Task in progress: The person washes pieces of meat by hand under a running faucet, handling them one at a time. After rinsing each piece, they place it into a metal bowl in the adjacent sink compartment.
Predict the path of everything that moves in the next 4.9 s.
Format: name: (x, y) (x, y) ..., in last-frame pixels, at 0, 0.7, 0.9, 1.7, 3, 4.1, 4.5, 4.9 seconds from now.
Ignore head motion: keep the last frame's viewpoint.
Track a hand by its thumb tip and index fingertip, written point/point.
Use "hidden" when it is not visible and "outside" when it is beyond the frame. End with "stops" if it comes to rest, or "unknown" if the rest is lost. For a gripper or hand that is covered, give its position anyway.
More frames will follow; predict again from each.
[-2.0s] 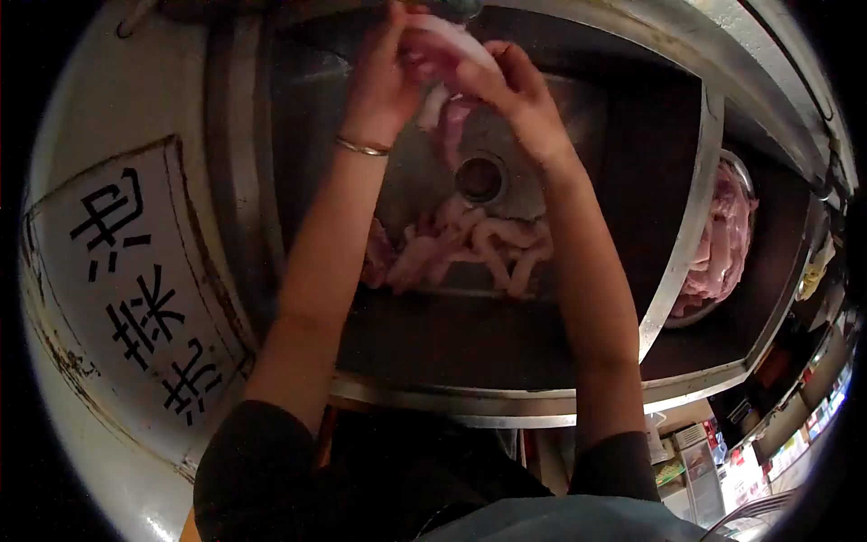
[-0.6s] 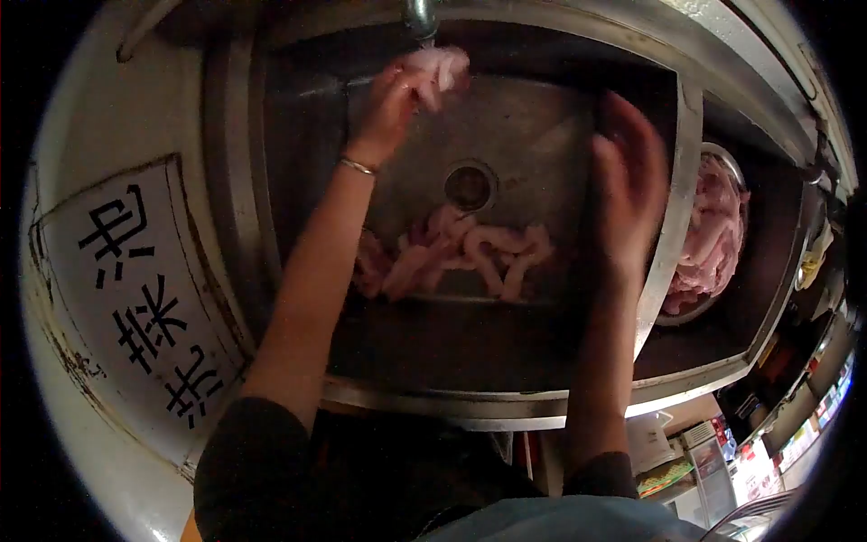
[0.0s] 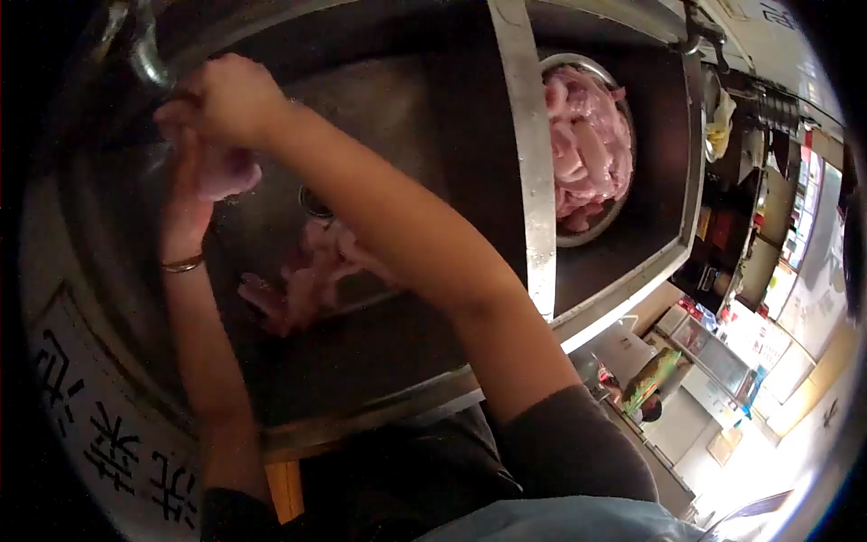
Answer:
broad pink pork slab: (217, 160) (221, 103) (235, 97) (237, 100) (165, 120) (216, 156) (203, 155) (205, 158)
left hand: (190, 145)/(211, 121) (188, 82)/(197, 57) (201, 68)/(217, 53) (178, 85)/(192, 58) (121, 107)/(129, 80) (206, 160)/(202, 127) (205, 164)/(206, 134) (199, 167)/(197, 136)
right hand: (188, 114)/(207, 98) (338, 192)/(322, 167) (474, 238)/(457, 220) (640, 170)/(659, 165) (224, 89)/(207, 106) (226, 95)/(231, 107) (243, 89)/(241, 83) (225, 106)/(226, 99)

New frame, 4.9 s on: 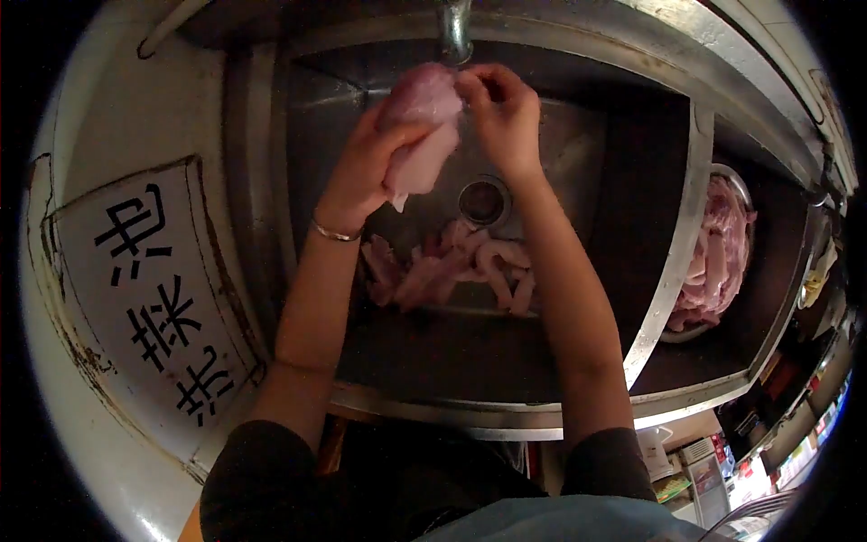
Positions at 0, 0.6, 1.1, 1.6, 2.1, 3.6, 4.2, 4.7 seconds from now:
broad pink pork slab: (424, 122) (435, 136) (422, 145) (451, 131) (432, 90) (461, 119) (390, 73) (375, 60)
left hand: (426, 129)/(425, 99) (426, 171)/(422, 126) (414, 166)/(409, 123) (447, 125)/(448, 103) (431, 74)/(433, 63) (446, 40)/(455, 59) (418, 86)/(414, 65) (332, 48)/(336, 33)
right hand: (458, 86)/(459, 79) (467, 42)/(452, 60) (459, 69)/(441, 83) (454, 18)/(437, 13) (460, 71)/(469, 55) (483, 133)/(485, 134) (408, 55)/(417, 36) (464, 81)/(455, 78)

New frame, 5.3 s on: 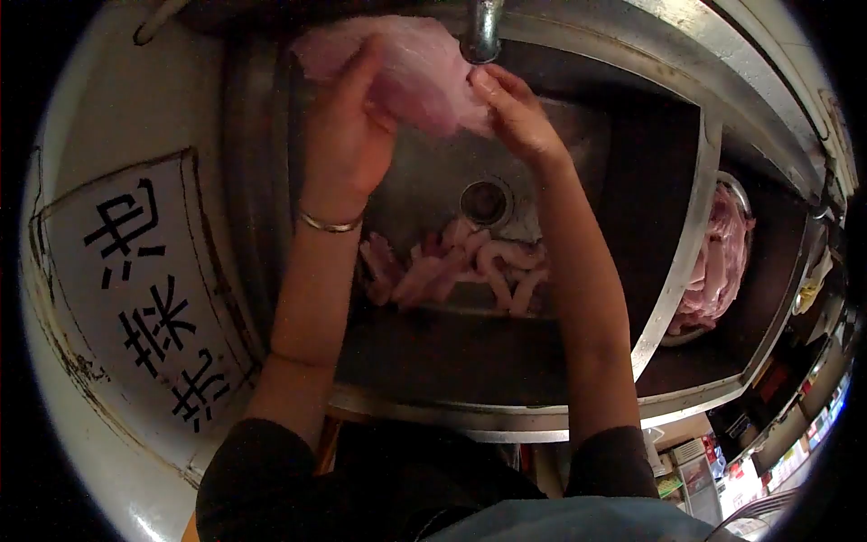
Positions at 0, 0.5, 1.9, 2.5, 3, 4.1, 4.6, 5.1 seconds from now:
broad pink pork slab: (404, 70) (391, 78) (409, 98) (368, 55) (358, 78) (467, 98) (455, 115) (456, 125)
left hand: (374, 54)/(379, 37) (359, 55)/(378, 37) (373, 69)/(385, 55) (324, 39)/(334, 22) (325, 57)/(336, 39) (449, 75)/(463, 54) (394, 58)/(479, 68) (413, 66)/(478, 81)
right hand: (476, 76)/(461, 71) (461, 70)/(448, 75) (461, 51)/(445, 50) (486, 68)/(467, 64) (463, 84)/(463, 79) (469, 48)/(477, 42) (446, 24)/(445, 23) (466, 49)/(469, 50)

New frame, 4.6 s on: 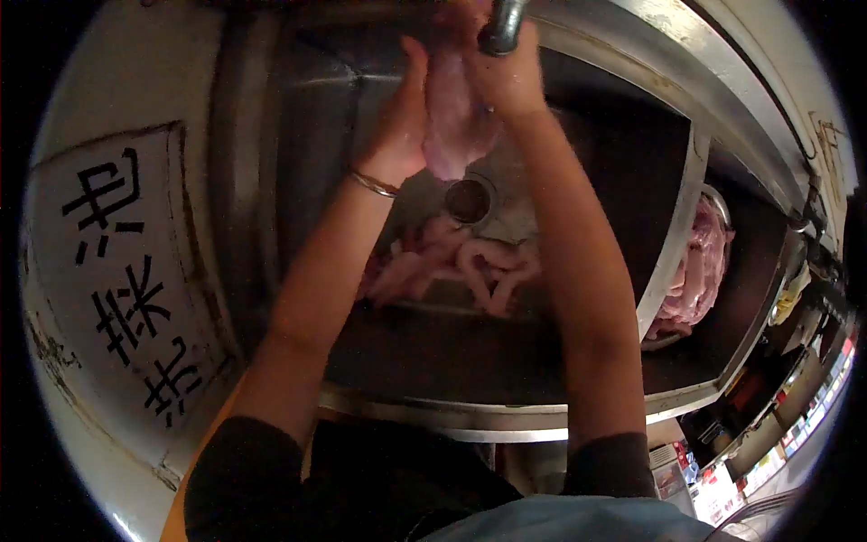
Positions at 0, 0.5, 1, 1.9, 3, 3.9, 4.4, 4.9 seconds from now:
broad pink pork slab: (457, 106) (455, 117) (445, 113) (444, 102) (450, 113) (457, 92) (500, 101) (480, 94)
left hand: (403, 43)/(484, 62) (420, 53)/(480, 75) (445, 68)/(463, 70) (416, 48)/(475, 66) (414, 52)/(472, 69) (445, 52)/(459, 51) (514, 53)/(514, 38) (486, 21)/(510, 24)
right hand: (458, 15)/(456, 15) (472, 42)/(475, 44) (480, 59)/(479, 60) (436, 73)/(446, 51) (477, 34)/(474, 43) (489, 94)/(484, 106) (522, 67)/(523, 53) (494, 64)/(500, 42)

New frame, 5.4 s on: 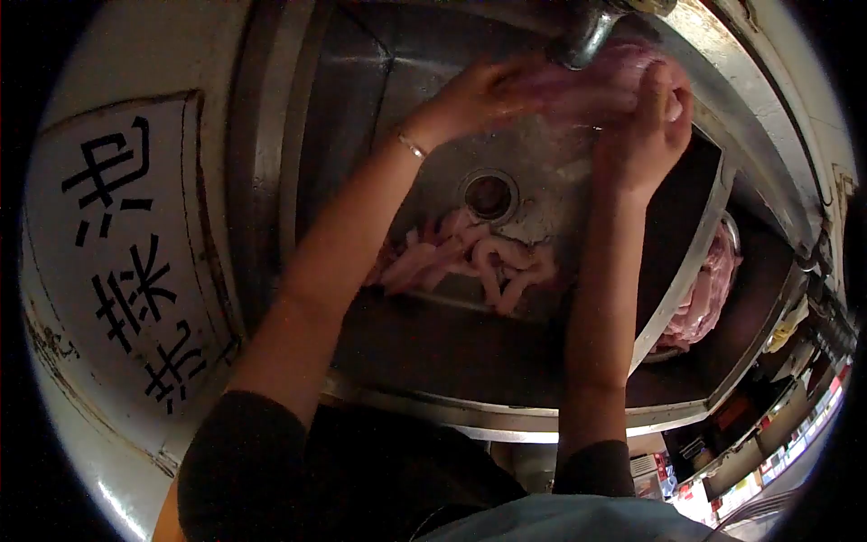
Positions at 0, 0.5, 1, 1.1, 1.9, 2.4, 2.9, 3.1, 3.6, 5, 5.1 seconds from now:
broad pink pork slab: (596, 84) (508, 67) (502, 90) (495, 82) (544, 82) (495, 123) (726, 309) (709, 346) (689, 334) hidden hidden
ragged pink pork piece: hidden hidden hidden hidden hidden hidden hidden hidden (449, 134) (496, 65) (486, 76)
left hand: (539, 111)/(535, 103) (514, 78)/(521, 77) (507, 92)/(517, 60) (490, 71)/(496, 42) (546, 106)/(536, 82) (426, 103)/(433, 120) (419, 252)/(391, 221) (424, 271)/(407, 234) (453, 144)/(445, 116) (467, 96)/(441, 55) (486, 106)/(466, 53)
right hand: (652, 67)/(654, 60) (540, 76)/(536, 51) (533, 59)/(502, 55) (525, 50)/(520, 40) (638, 10)/outside (502, 35)/(506, 40) (771, 326)/(773, 300) (748, 369)/(748, 344) (587, 309)/(597, 285) (487, 78)/(486, 58) (476, 77)/(475, 64)

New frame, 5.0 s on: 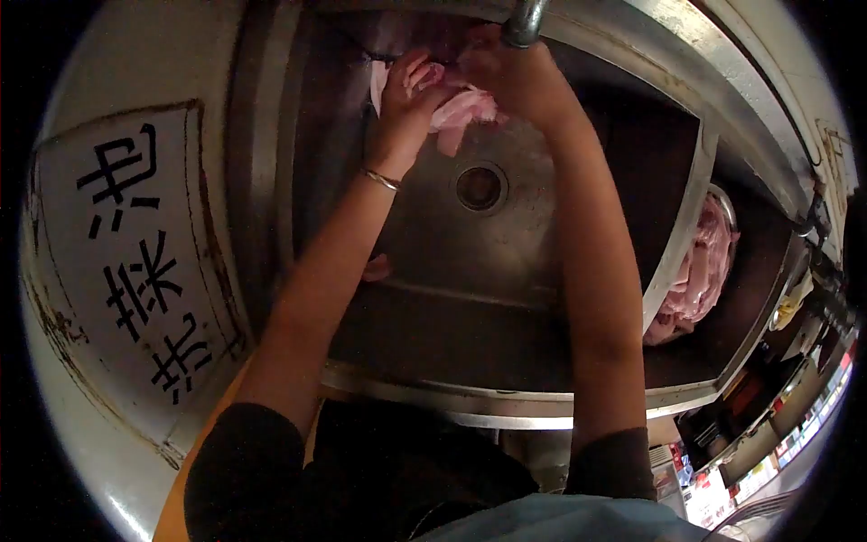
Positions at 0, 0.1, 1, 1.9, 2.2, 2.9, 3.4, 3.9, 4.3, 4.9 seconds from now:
ragged pink pork piece: (474, 57) (464, 67) (472, 51) (475, 45) (474, 65) (450, 40) (437, 46) (463, 45) (485, 68) (456, 84)
left hand: (449, 86)/(423, 52) (467, 93)/(445, 47) (468, 67)/(473, 66) (458, 47)/(486, 50) (471, 57)/(484, 49) (439, 26)/(439, 19) (391, 17)/(399, 13) (479, 40)/(471, 24) (469, 38)/(486, 40) (443, 32)/(491, 39)
right hand: (467, 69)/(465, 51) (455, 68)/(454, 56) (484, 60)/(474, 25) (471, 54)/(475, 46) (499, 21)/(496, 25) (483, 53)/(480, 50) (522, 58)/(508, 66) (494, 77)/(491, 71) (498, 59)/(502, 47) (457, 67)/(453, 70)

